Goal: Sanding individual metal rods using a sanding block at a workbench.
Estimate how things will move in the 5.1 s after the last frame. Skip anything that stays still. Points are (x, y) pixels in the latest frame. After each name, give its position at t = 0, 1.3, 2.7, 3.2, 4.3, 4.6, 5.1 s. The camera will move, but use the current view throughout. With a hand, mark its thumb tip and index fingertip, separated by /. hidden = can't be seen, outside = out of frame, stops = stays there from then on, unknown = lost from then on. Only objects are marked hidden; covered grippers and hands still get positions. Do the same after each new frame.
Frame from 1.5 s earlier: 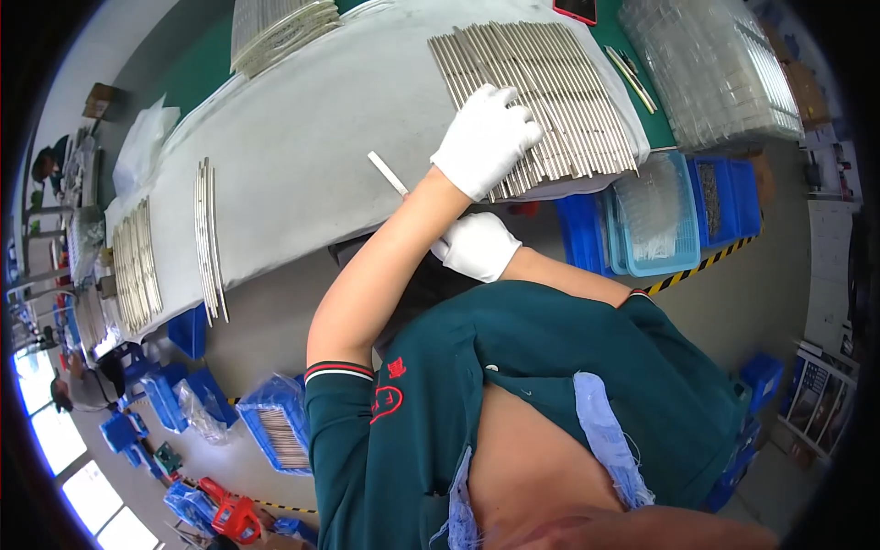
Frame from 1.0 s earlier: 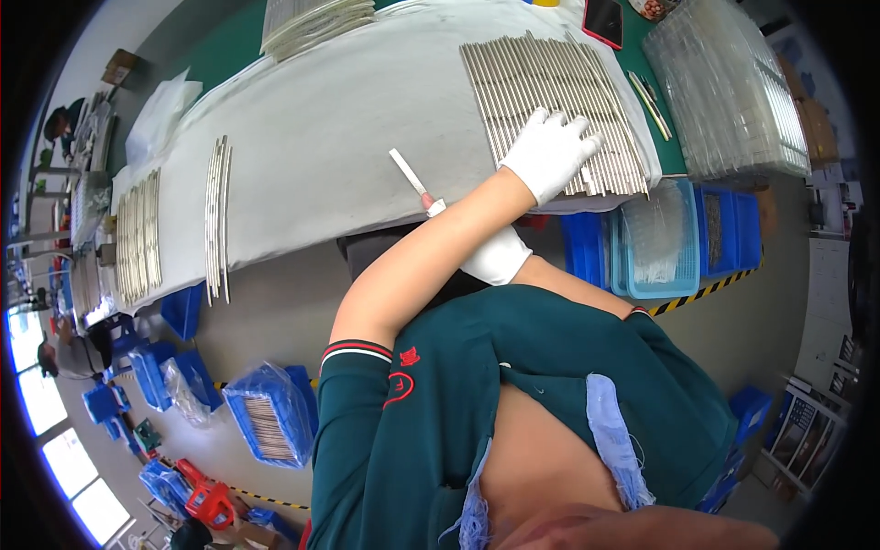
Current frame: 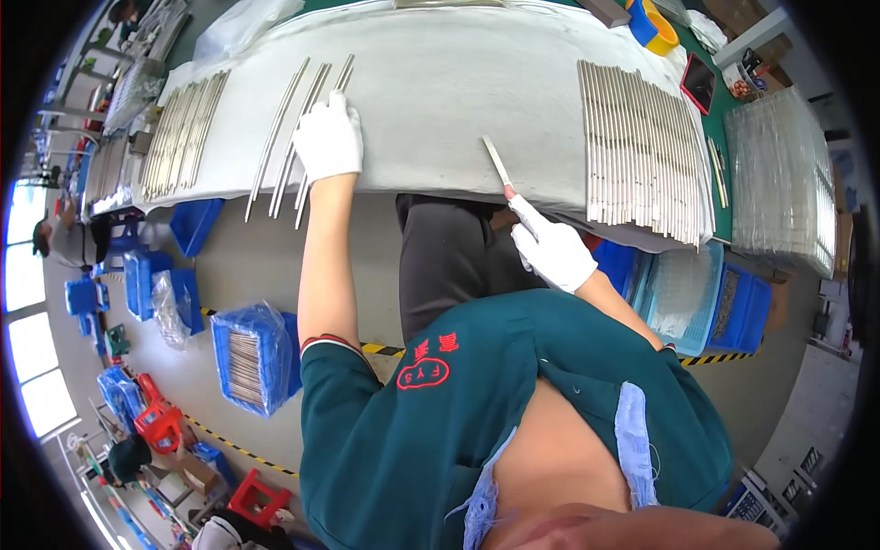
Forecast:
white sanding stick with pink handle: (500, 170) (524, 178) (512, 202) (490, 181) (494, 180) (500, 180) (512, 191)
thin metal rod: (325, 137) (455, 235) (461, 222) stops
left hand: (351, 106)/(338, 104) (473, 194)/(487, 218) (476, 198)/(484, 208) stops
right hand: (515, 232)/(509, 191) (539, 242)/(530, 199) (535, 247)/(519, 213) (537, 242)/(512, 207) (538, 242)/(513, 208) (541, 241)/(515, 211) (545, 246)/(524, 213)

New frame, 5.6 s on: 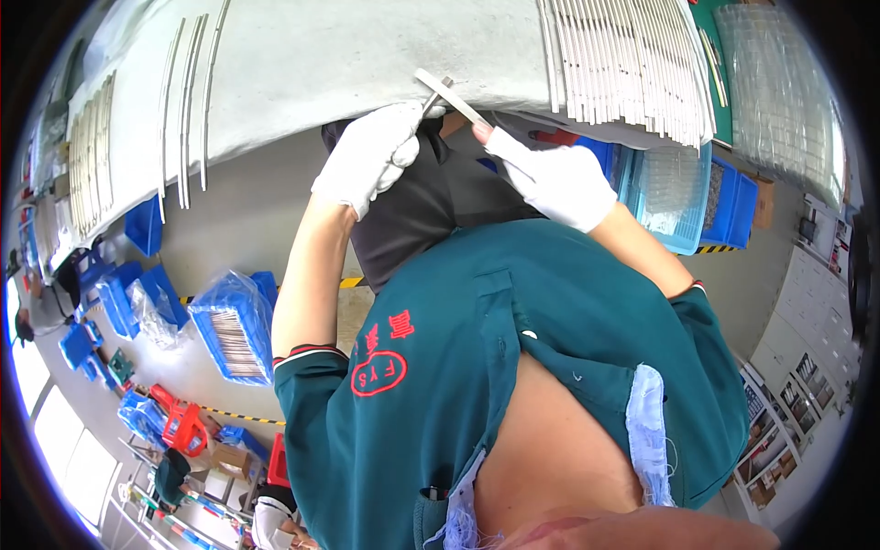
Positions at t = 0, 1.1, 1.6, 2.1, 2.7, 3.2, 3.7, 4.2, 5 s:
white sanding stick with pink handle: (455, 103) (438, 65) (441, 77) (432, 63) (445, 75) (420, 75) (525, 128) (712, 68) (700, 61)
thin metal rod: (396, 137) (424, 157) (427, 159) (428, 161) (453, 149) (600, 37) hidden hidden hidden
left hand: (411, 109)/(424, 122) (426, 114)/(439, 117) (426, 112)/(440, 112) (426, 113)/(439, 115) (507, 153)/(535, 125) (623, 83)/(627, 82) (594, 14)/outside (281, 134)/(263, 106) (294, 154)/(279, 129)
right hand: (512, 158)/(475, 126) (489, 147)/(465, 94) (492, 152)/(462, 96) (482, 141)/(455, 85) (473, 150)/(462, 125) (473, 168)/(467, 150) (545, 174)/(515, 165) (705, 90)/(705, 92) (663, 82)/(669, 89)

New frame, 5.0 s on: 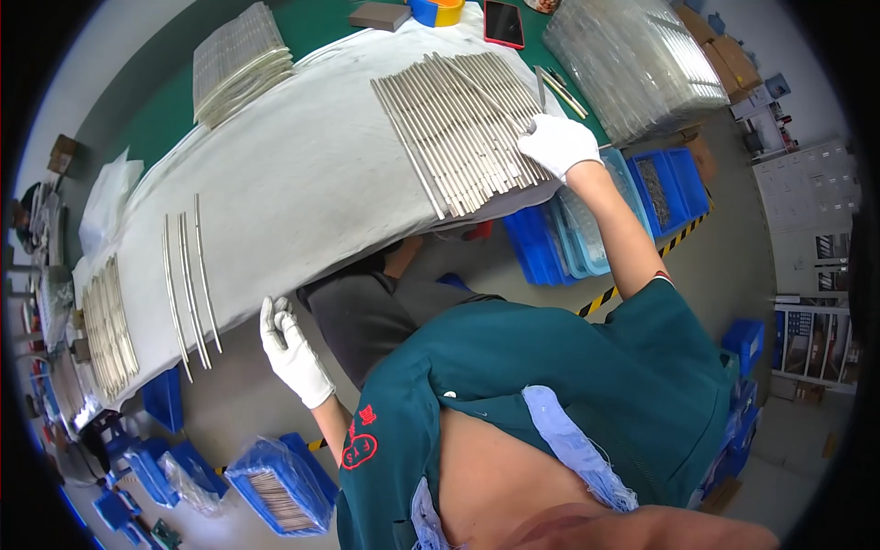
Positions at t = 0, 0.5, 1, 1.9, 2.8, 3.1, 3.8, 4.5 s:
white sanding stick with pink handle: (542, 96) (485, 99) (376, 205) (350, 241) (335, 252) stops
thin metal rod: (202, 275) (202, 275) (216, 270) (240, 254) stops
left hand: (281, 317)/(264, 300) (262, 330)/(240, 316) (251, 287)/(231, 283) unknown
right hand: (523, 137)/(534, 137) (505, 129)/(499, 112) (418, 250)/(397, 217) (401, 279)/(375, 250) (392, 284)/(360, 253) (385, 288)/(354, 258) stops

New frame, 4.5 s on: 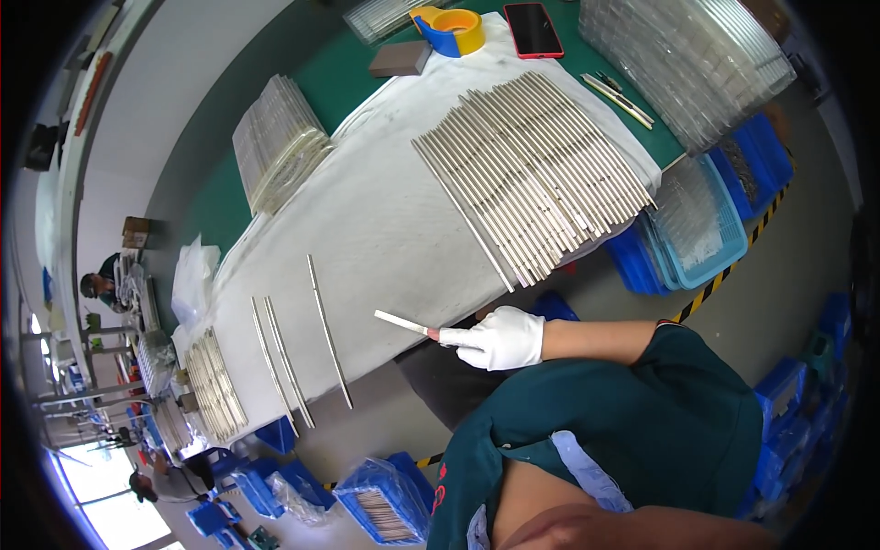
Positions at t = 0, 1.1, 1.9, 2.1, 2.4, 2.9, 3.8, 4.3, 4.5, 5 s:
white sanding stick with pink handle: (408, 324) (407, 312) (463, 252) (468, 247) (454, 267) (449, 307) (424, 291) (443, 294) (422, 301) (441, 306)
thin metal rod: (326, 333) (326, 333) (342, 301) (346, 300) (398, 356) (412, 361) stops
left hand: (392, 393)/(385, 386) (437, 458)/(424, 452) (337, 274)/(330, 278) (346, 280)/(338, 280) (403, 326)/(406, 318) (420, 327)/(441, 335) (423, 329)/(432, 324) (426, 331)/(431, 323) (426, 330)/(432, 323) (418, 327)/(442, 336)
right hand: (465, 351)/(428, 329) (462, 341)/(432, 320) (501, 297)/(484, 264) (504, 292)/(486, 257) (499, 309)/(477, 274) (507, 326)/(476, 311) (489, 315)/(450, 309) (502, 317)/(467, 313) (485, 322)/(448, 315) (502, 324)/(462, 316)

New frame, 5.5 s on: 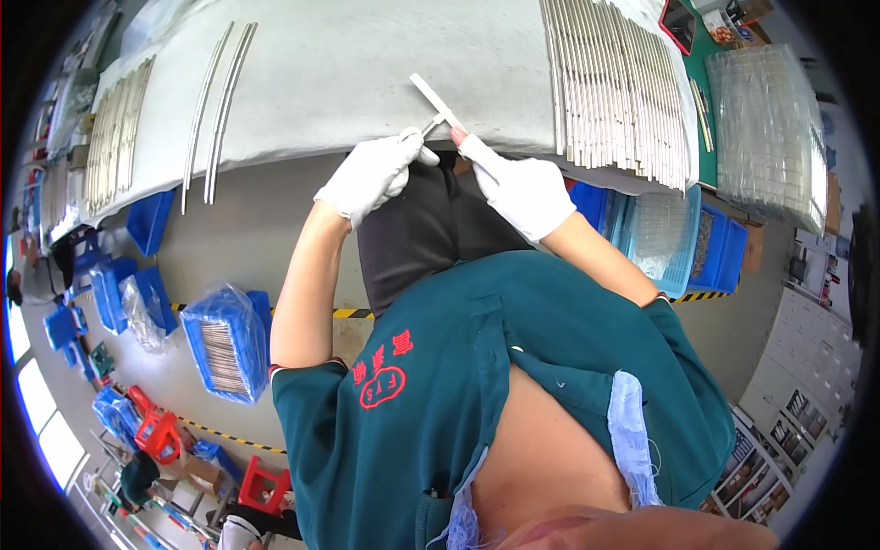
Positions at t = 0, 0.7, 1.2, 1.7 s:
white sanding stick with pink handle: (439, 106) (465, 95) (445, 128) (482, 112)
thin metal rod: (377, 179) (380, 178) (387, 181) (432, 187)
left hand: (419, 133)/(430, 165) (422, 133)/(434, 166) (421, 139)/(436, 165) (444, 149)/(461, 150)
right hand: (486, 175)/(457, 138) (494, 168)/(472, 140) (490, 186)/(463, 153) (503, 188)/(495, 136)

